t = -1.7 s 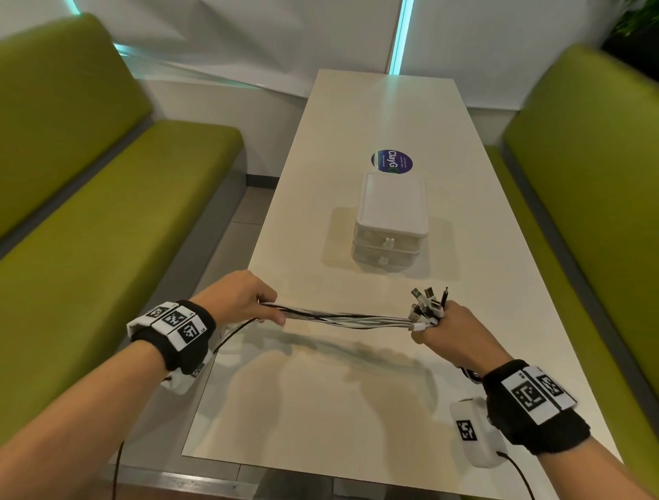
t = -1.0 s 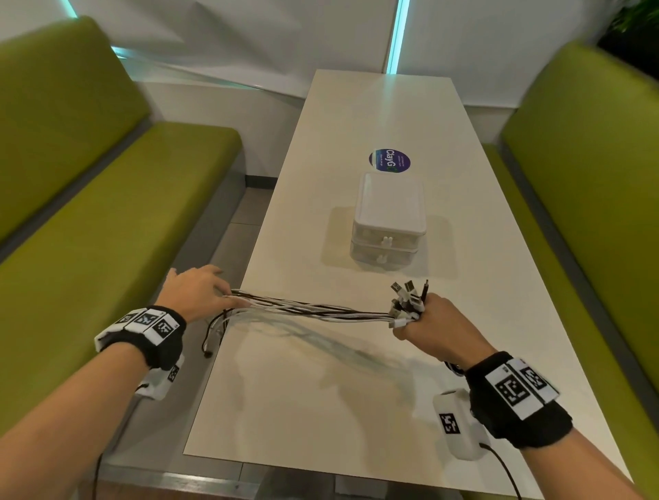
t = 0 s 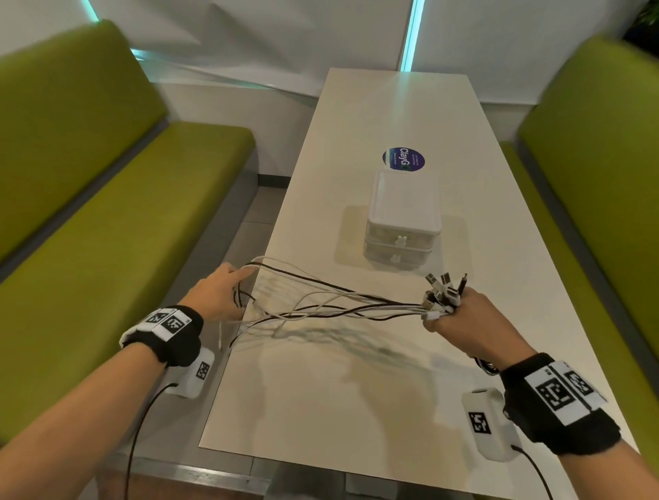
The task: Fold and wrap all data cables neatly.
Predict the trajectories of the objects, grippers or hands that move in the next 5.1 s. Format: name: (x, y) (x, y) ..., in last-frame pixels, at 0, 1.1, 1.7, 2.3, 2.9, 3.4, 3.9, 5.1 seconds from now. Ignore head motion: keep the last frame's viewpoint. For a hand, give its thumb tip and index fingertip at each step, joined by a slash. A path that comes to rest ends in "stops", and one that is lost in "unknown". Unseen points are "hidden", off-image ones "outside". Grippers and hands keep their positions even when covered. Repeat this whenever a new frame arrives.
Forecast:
bundle of black and white data cables: (381, 307) (436, 303) (446, 299) (433, 290) (438, 292) (433, 301) (441, 303) (444, 308)
left hand: (253, 313)/(255, 266) (400, 307)/(403, 238) (398, 278)/(382, 309) (414, 314)/(408, 315) (413, 311)/(422, 308) (415, 310)/(417, 272) (390, 334)/(361, 339) (382, 342)/(351, 340)
right hand: (430, 319)/(431, 325) (437, 318)/(437, 321) (413, 283)/(427, 295) (390, 274)/(414, 288) (403, 268)/(416, 275) (417, 257)/(409, 276) (435, 253)/(439, 277) (412, 268)/(437, 297)

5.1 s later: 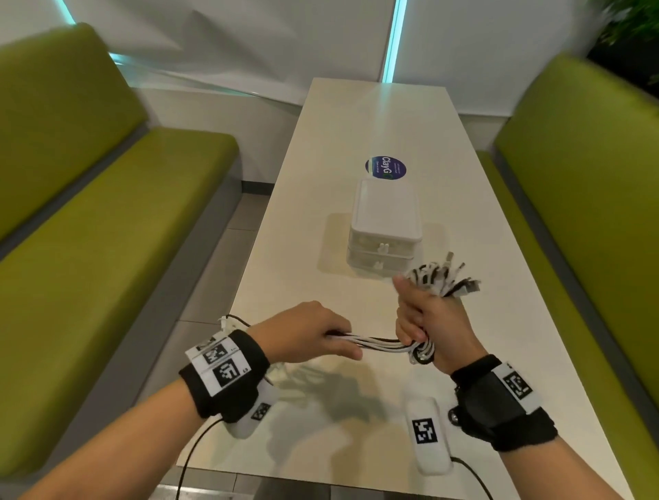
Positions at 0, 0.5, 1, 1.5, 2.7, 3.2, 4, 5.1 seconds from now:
bundle of black and white data cables: (424, 314) (373, 317) (372, 336) (372, 333) (396, 317) (399, 316) (397, 308) (412, 307)
left hand: (365, 350)/(334, 349) (347, 322)/(341, 330) (358, 358)/(345, 356) (363, 335)/(338, 336) (381, 287)/(381, 304) (407, 312)/(383, 292) (376, 292)/(369, 258) (398, 345)/(373, 351)
right hand: (393, 275)/(418, 304) (336, 346)/(357, 323) (362, 361)/(365, 359) (365, 347)/(372, 350) (374, 299)/(376, 310) (368, 282)/(364, 299) (373, 286)/(376, 293) (385, 272)/(400, 298)

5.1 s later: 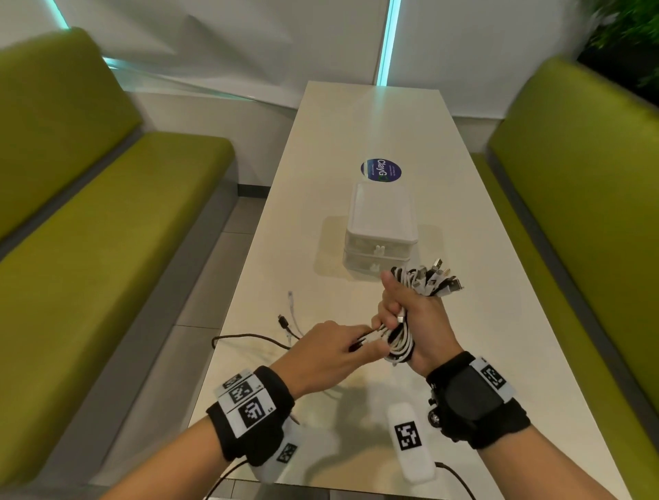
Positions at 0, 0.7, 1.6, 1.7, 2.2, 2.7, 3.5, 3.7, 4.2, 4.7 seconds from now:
bundle of black and white data cables: (409, 309) (406, 317) (421, 304) (423, 302) (396, 320) (388, 331) (398, 347) (393, 349) (381, 352) (380, 331)
left hand: (395, 348)/(371, 354) (330, 353)/(289, 347) (313, 332)/(318, 254) (388, 358)/(388, 286) (370, 344)/(353, 338) (374, 336)/(363, 332) (373, 358)/(350, 345) (370, 339)/(351, 334) (356, 336)/(334, 330) (357, 313)/(380, 294)
right hand: (381, 275)/(396, 300) (369, 297)/(387, 303) (385, 288)/(407, 298) (385, 288)/(399, 292) (368, 324)/(386, 318) (352, 326)/(371, 332) (362, 345)/(372, 347) (357, 347)/(356, 341) (349, 368)/(335, 333) (354, 331)/(351, 306)

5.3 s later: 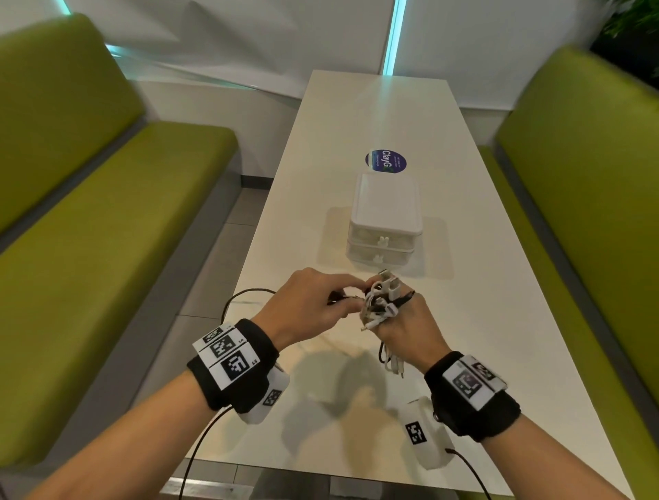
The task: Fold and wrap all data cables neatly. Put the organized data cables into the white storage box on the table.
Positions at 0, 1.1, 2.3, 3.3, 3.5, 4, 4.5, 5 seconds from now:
bundle of black and white data cables: (383, 314) (387, 320) (395, 306) (394, 309) (379, 323) (392, 328) (396, 329) (401, 313)
left hand: (364, 299)/(370, 288) (372, 297)/(356, 314) (380, 272)/(383, 277) (315, 314)/(309, 323) (357, 309)/(350, 304) (373, 308)/(360, 288) (365, 308)/(343, 293) (375, 304)/(384, 321)
right hand: (363, 313)/(362, 292) (362, 330)/(363, 293) (374, 275)/(375, 273) (374, 310)/(384, 306) (349, 312)/(357, 307) (361, 305)/(366, 311) (366, 315)/(366, 314) (378, 290)/(387, 293)

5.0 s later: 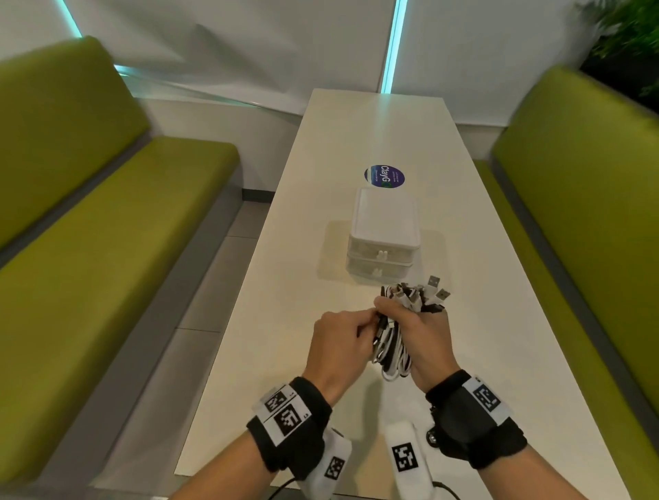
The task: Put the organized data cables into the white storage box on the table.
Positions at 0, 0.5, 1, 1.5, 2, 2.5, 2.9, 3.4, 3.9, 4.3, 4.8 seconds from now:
bundle of black and white data cables: (399, 327) (417, 314) (410, 275) (422, 304) (421, 355) (424, 355) (429, 354) (373, 351) (379, 347) (393, 382) (399, 380)
white storage box: (384, 231) (384, 231) (386, 225) (388, 252) (389, 304) (393, 307) (391, 304) (394, 304) (385, 312) (406, 331) (406, 331)
clear plastic drawer: (379, 271) (379, 271) (373, 260) (375, 296) (381, 370) (387, 390) (389, 396) (395, 417) stops
left hand: (374, 318)/(383, 335) (390, 320)/(395, 329) (382, 285)/(390, 277) (385, 330)/(395, 313) (379, 421)/(397, 398) (362, 406)/(380, 403) (364, 406)/(384, 407) (347, 341)/(369, 294) (351, 336)/(372, 301) (369, 366)/(395, 344) (371, 359)/(379, 355)
right hand: (377, 304)/(385, 307) (392, 301)/(398, 297) (399, 278)/(397, 230) (408, 310)/(394, 260) (412, 367)/(396, 302) (412, 363)/(398, 300) (417, 361)/(400, 300) (367, 365)/(370, 345) (382, 353)/(389, 355) (378, 354)/(388, 338) (375, 375)/(387, 354)

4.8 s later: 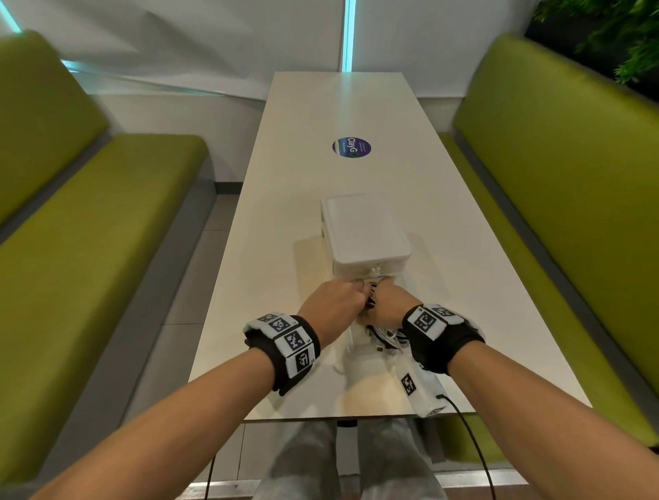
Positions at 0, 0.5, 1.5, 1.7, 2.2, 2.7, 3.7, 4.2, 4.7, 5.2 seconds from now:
bundle of black and white data cables: (378, 318) (382, 323) (388, 324) (387, 326) (388, 325) (388, 322) (371, 295) (372, 300) (379, 308) (378, 309)
left hand: (351, 301)/(358, 297) (356, 292)/(359, 295) (359, 300)/(367, 300) (360, 304)/(367, 302) (357, 319)/(378, 286) (375, 330)/(376, 283) (353, 283)/(361, 234) (357, 259)/(358, 243) (376, 303)/(376, 276) (376, 307)/(375, 279)
right hand: (357, 317)/(366, 300) (361, 313)/(373, 291) (372, 305)/(381, 310) (375, 306)/(384, 311) (371, 308)/(368, 311) (392, 363)/(385, 290) (376, 326)/(378, 271) (374, 333)/(375, 276) (376, 337)/(372, 282) (377, 339)/(370, 288)

